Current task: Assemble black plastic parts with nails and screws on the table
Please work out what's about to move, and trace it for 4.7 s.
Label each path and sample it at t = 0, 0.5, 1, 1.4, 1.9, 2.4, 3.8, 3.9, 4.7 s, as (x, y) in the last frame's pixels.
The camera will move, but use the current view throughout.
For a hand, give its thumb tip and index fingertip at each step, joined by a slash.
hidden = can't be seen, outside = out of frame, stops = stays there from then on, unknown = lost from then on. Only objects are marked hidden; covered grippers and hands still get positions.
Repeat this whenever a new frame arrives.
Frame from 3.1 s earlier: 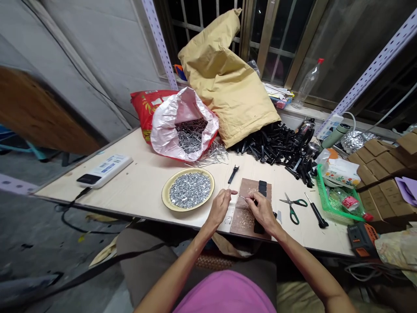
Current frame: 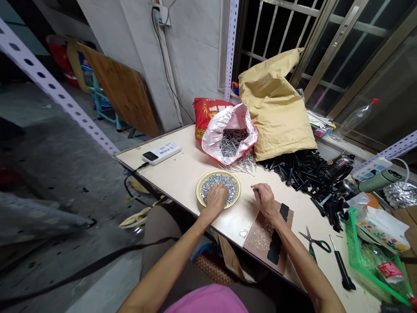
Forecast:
black plastic part with nail: (257, 190) (246, 193) (240, 193) (241, 194) (247, 199) (261, 211) (259, 210) (267, 214) (260, 213)
left hand: (225, 192)/(226, 197) (226, 189)/(227, 193) (233, 187)/(232, 189) (235, 187)/(234, 190) (241, 192)/(240, 193) (244, 196)/(239, 197) (249, 199)/(241, 206) stops
right hand: (254, 189)/(250, 190) (243, 193)/(237, 190) (238, 193)/(231, 188) (240, 194)/(232, 189) (243, 198)/(238, 197) (245, 200)/(242, 200) (253, 205)/(251, 210) stops

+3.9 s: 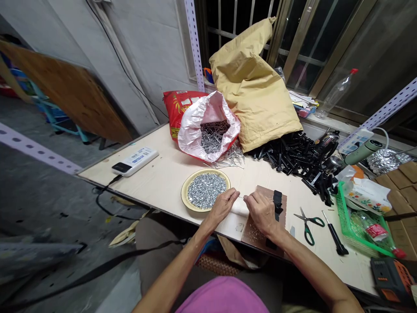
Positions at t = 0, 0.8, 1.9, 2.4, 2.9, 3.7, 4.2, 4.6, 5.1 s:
black plastic part with nail: (261, 203) (254, 204) (263, 208) (264, 208) (264, 210) (254, 206) (254, 207) (276, 214) (296, 211)
left hand: (239, 193)/(232, 202) (240, 193)/(235, 201) (242, 193)/(237, 202) (244, 192)/(236, 200) (244, 195)/(238, 204) (244, 195)/(239, 204) (245, 196)/(240, 205) (247, 196)/(252, 204) (266, 223)/(267, 212)
right hand: (246, 198)/(244, 204) (245, 200)/(243, 202) (247, 200)/(246, 203) (247, 200)/(246, 203) (247, 202)/(247, 204) (247, 203)/(246, 202) (248, 203)/(246, 205) (268, 207)/(264, 209) (283, 201)/(282, 202)

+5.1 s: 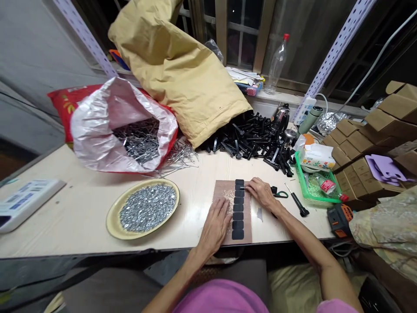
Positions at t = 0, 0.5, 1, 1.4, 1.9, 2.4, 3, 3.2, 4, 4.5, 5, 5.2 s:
black plastic part with nail: (259, 190) (257, 188) (252, 200) (238, 226) (229, 265) hidden hidden hidden hidden hidden hidden hidden
bunch of black plastic parts: hidden hidden hidden hidden hidden hidden hidden (226, 162) (202, 174) (201, 173) (198, 173) (202, 173)
left hand: (228, 214)/(229, 201) (221, 212)/(222, 198) (221, 210)/(222, 197) (221, 210)/(223, 196) (223, 209)/(224, 196) (224, 210)/(225, 196) (220, 196)/(218, 181) (215, 187)/(216, 170) (212, 167)/(211, 167) (211, 166)/(209, 168) (206, 165)/(208, 166) (210, 167)/(213, 167)
right hand: (245, 185)/(245, 186) (243, 195)/(242, 199) (240, 200)/(240, 205) (236, 228)/(236, 232) (232, 240)/(230, 246) (224, 240)/(223, 249) (227, 157)/(227, 154) (227, 172)/(226, 168) (221, 164)/(221, 166) (205, 144)/(211, 141) (218, 150)/(218, 150) (219, 165)/(219, 159)

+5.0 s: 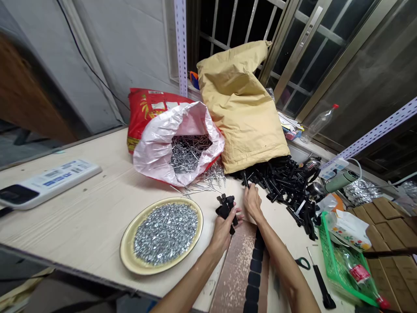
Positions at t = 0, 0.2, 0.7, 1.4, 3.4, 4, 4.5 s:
bunch of black plastic parts: (226, 210) (231, 212) (236, 218) (151, 229) (170, 217) (186, 217) hidden
long metal nail: hidden hidden hidden hidden (219, 191) (203, 215) hidden
left hand: (239, 205)/(235, 204) (244, 211)/(242, 208) (244, 225)/(244, 215) (178, 229)/(177, 221) (190, 223)/(190, 216) (195, 228)/(194, 218) unknown
right hand: (248, 188)/(247, 186) (250, 210)/(250, 201) (244, 232)/(244, 212) (205, 190)/(199, 192) (230, 194)/(223, 194) (215, 209)/(209, 200) (220, 193)/(217, 197)

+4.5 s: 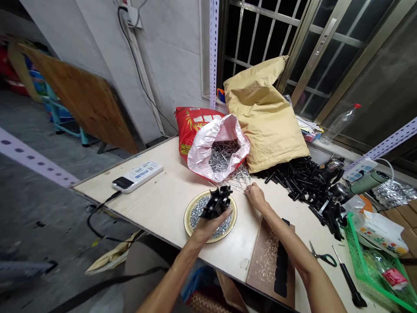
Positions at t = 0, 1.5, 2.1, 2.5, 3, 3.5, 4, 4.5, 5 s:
bunch of black plastic parts: hidden (214, 196) (227, 198) (228, 198) (215, 194) (223, 193) (239, 201) (244, 205) (243, 203)
long metal nail: hidden (235, 186) (247, 188) (240, 190) hidden hidden hidden hidden hidden
long metal nail: hidden hidden hidden hidden (237, 186) (259, 187) (243, 194) hidden hidden
right hand: (247, 190)/(246, 194) (243, 191)/(239, 194) (260, 184)/(258, 184) (249, 186)/(244, 187) (243, 187)/(239, 190) (260, 195)/(256, 190) (242, 200)/(241, 198) (238, 194)/(235, 203) (240, 192)/(231, 183)

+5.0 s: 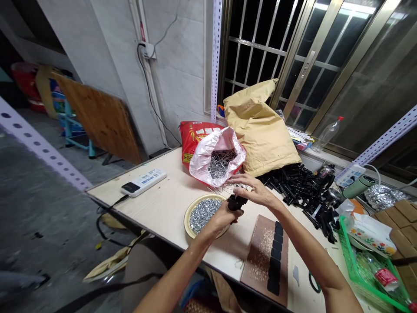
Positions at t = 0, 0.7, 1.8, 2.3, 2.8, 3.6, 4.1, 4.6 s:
bunch of black plastic parts: (237, 202) (241, 199) (252, 206) (256, 205) (249, 203) stops
black plastic part with nail: hidden hidden hidden hidden (221, 200) (262, 212) (234, 215) (234, 212)
left hand: (243, 212)/(241, 207) (255, 208)/(250, 206) (253, 199)/(251, 199) (249, 199)/(248, 201) (232, 183)/(231, 195) (218, 217)/(220, 220) (224, 208)/(221, 212) (225, 206)/(224, 208)
right hand: (232, 189)/(225, 182) (246, 195)/(242, 191) (248, 203)/(247, 200) (248, 204)/(248, 204) (244, 212)/(243, 200) (258, 210)/(254, 209) (231, 216)/(222, 210) (231, 213)/(221, 207)

